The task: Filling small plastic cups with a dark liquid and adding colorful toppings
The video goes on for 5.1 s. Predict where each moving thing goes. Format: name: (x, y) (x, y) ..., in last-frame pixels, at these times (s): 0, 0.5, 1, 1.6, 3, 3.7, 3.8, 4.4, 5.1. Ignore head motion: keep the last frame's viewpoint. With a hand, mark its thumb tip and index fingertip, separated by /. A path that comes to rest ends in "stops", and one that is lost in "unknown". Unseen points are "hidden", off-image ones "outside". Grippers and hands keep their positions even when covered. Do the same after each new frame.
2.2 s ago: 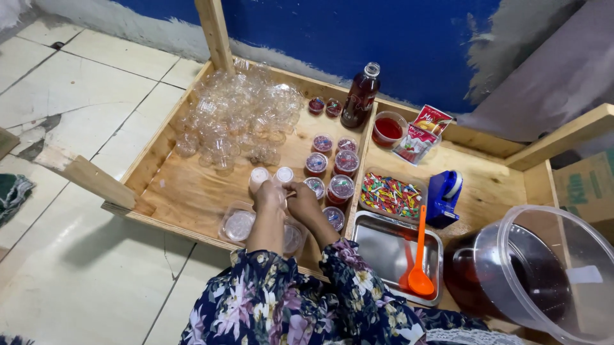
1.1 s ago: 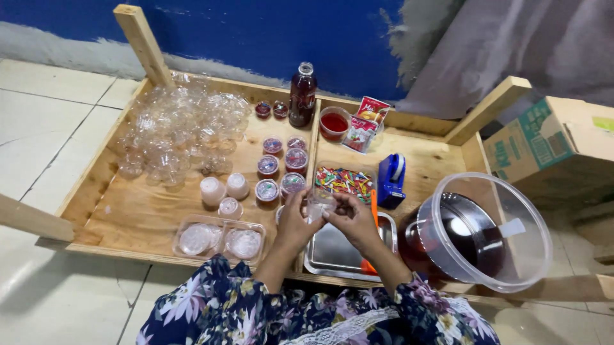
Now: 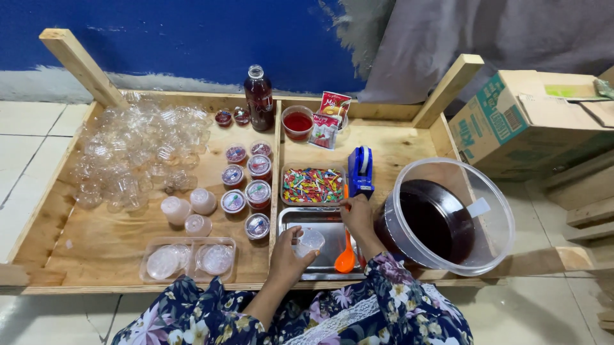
orange plastic ladle: (347, 237) (388, 202) (490, 207) (450, 222) (435, 206) (429, 226) (436, 227) (460, 217) (421, 213)
right hand: (342, 207)/(340, 203) (416, 176)/(450, 152) (521, 204)/(540, 194) (462, 208)/(459, 211) (444, 205)/(437, 200) (438, 211)/(438, 211) (449, 212)/(447, 212) (475, 205)/(471, 206) (439, 202)/(434, 199)

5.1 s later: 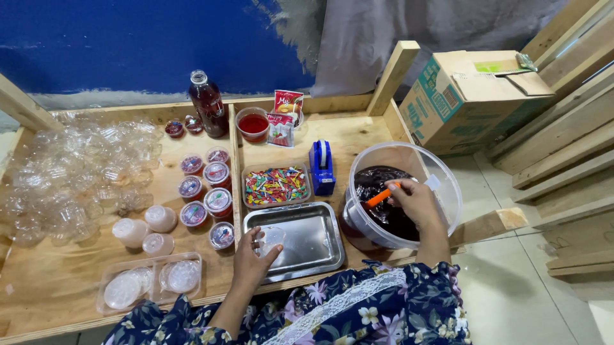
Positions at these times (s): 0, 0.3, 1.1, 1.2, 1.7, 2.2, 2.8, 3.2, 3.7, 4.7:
orange plastic ladle: (376, 199) (385, 176) (395, 202) (396, 207) (384, 192) (426, 185) (402, 200) (375, 201) (398, 188) (349, 191)
left hand: (280, 246)/(259, 229) (281, 247)/(259, 228) (281, 246)/(259, 228) (281, 246)/(259, 228) (281, 247)/(259, 229) (282, 246)/(260, 228) (282, 250)/(260, 228) (282, 250)/(260, 229) (282, 250)/(259, 227) (283, 243)/(258, 216)
right hand: (391, 186)/(387, 183) (412, 167)/(407, 162) (396, 187)/(394, 192) (397, 191)/(393, 198) (404, 174)/(400, 171) (440, 169)/(442, 164) (408, 190)/(407, 190) (396, 181)/(387, 184) (444, 174)/(428, 179) (413, 187)/(400, 191)

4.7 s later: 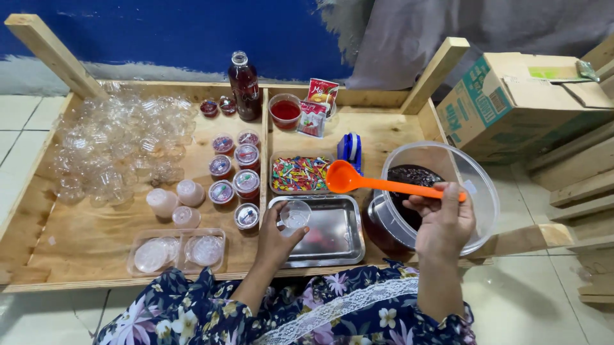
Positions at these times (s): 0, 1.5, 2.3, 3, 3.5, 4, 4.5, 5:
orange plastic ladle: (386, 185) (436, 188) (455, 185) (331, 201) (372, 185) (440, 192) (439, 195) (426, 184)
left hand: (308, 230)/(286, 200) (312, 235)/(298, 203) (309, 231)/(291, 202) (302, 225)/(279, 198) (302, 226)/(280, 198) (310, 234)/(297, 202) (309, 233)/(294, 202) (302, 226)/(281, 200)
right hand: (456, 188)/(441, 190) (469, 187)/(460, 188) (525, 207)/(506, 202) (385, 211)/(369, 212) (442, 200)/(426, 199) (479, 191)/(467, 193) (483, 195)/(472, 197) (502, 205)/(486, 202)

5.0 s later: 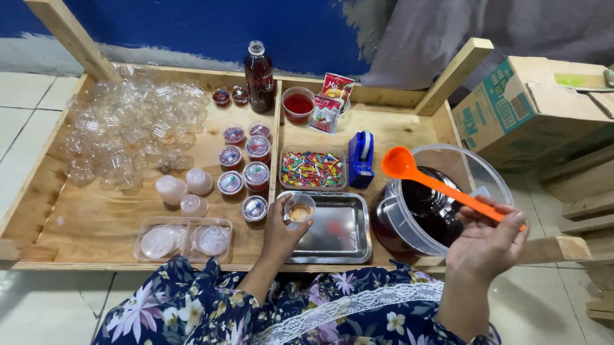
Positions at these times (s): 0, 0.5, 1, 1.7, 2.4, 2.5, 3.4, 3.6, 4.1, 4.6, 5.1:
small clear plastic cup: (299, 210) (296, 209) (301, 209) (309, 215) (299, 210) (299, 211) (304, 211) (309, 214) (311, 216) (301, 212) (298, 210)
orange plastic ladle: (442, 188) (341, 201) (389, 184) (448, 196) (415, 189) (390, 193) (427, 183) (465, 192) (449, 200) (461, 189) (348, 201)
left hand: (310, 222)/(290, 195) (310, 221)/(287, 193) (310, 222)/(292, 192) (317, 231)/(305, 195) (310, 222)/(290, 197) (310, 222)/(289, 196) (313, 223)/(296, 195) (318, 227)/(304, 195) (318, 232)/(307, 196) (312, 225)/(293, 196) (310, 222)/(289, 195)
right hand: (522, 214)/(504, 210) (392, 218)/(375, 216) (453, 207)/(443, 203) (483, 198)/(471, 200) (486, 209)/(469, 206) (458, 205)/(442, 205) (493, 215)/(478, 212) (516, 212)/(505, 207) (488, 200)/(476, 203) (531, 219)/(515, 216) (395, 221)/(380, 219)

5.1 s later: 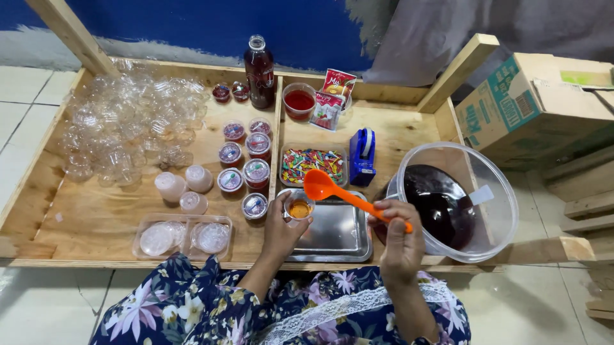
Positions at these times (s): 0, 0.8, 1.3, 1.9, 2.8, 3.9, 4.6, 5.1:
small clear plastic cup: (298, 207) (310, 211) (312, 213) (301, 207) (301, 207) (309, 212) (299, 207) (303, 208)
orange plastic ladle: (350, 198) (468, 194) (451, 200) (443, 187) (376, 188) (465, 194) (345, 201) (401, 186)
left hand: (310, 219)/(290, 192) (319, 226)/(305, 193) (320, 230)/(308, 194) (312, 220)/(292, 192) (312, 221)/(292, 191) (318, 226)/(304, 195) (311, 219)/(290, 192) (314, 222)/(295, 192)
right hand: (398, 219)/(382, 217) (513, 208)/(504, 208) (490, 201)/(477, 203) (520, 216)/(500, 212) (435, 215)/(424, 211) (529, 216)/(513, 214) (390, 223)/(375, 220) (466, 213)/(454, 210)

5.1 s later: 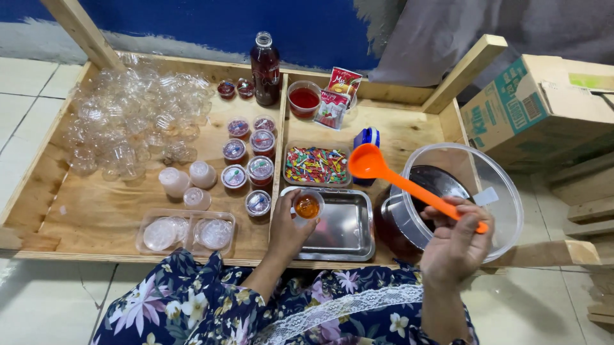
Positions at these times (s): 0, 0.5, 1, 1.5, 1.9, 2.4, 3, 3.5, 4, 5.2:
small clear plastic cup: (307, 206) (320, 213) (315, 212) (303, 206) (302, 204) (311, 208) (318, 213) (309, 208) (303, 205) (318, 213)
orange plastic ladle: (408, 186) (461, 204) (479, 199) (395, 193) (337, 202) (472, 183) (454, 204) (476, 194) (372, 200) (458, 203)
left hand: (318, 220)/(300, 190) (326, 228)/(316, 195) (323, 227)/(311, 193) (314, 218)/(294, 189) (314, 217)/(294, 189) (320, 222)/(304, 190) (325, 228)/(313, 194) (319, 223)/(303, 192) (314, 218)/(295, 191) (325, 228)/(313, 195)
right hand: (474, 214)/(461, 211) (497, 205)/(486, 208) (540, 220)/(525, 219) (462, 211)/(446, 209) (371, 230)/(358, 229) (534, 225)/(517, 222) (495, 205)/(485, 207) (547, 226)/(529, 223) (430, 215)/(416, 212) (494, 206)/(483, 208)

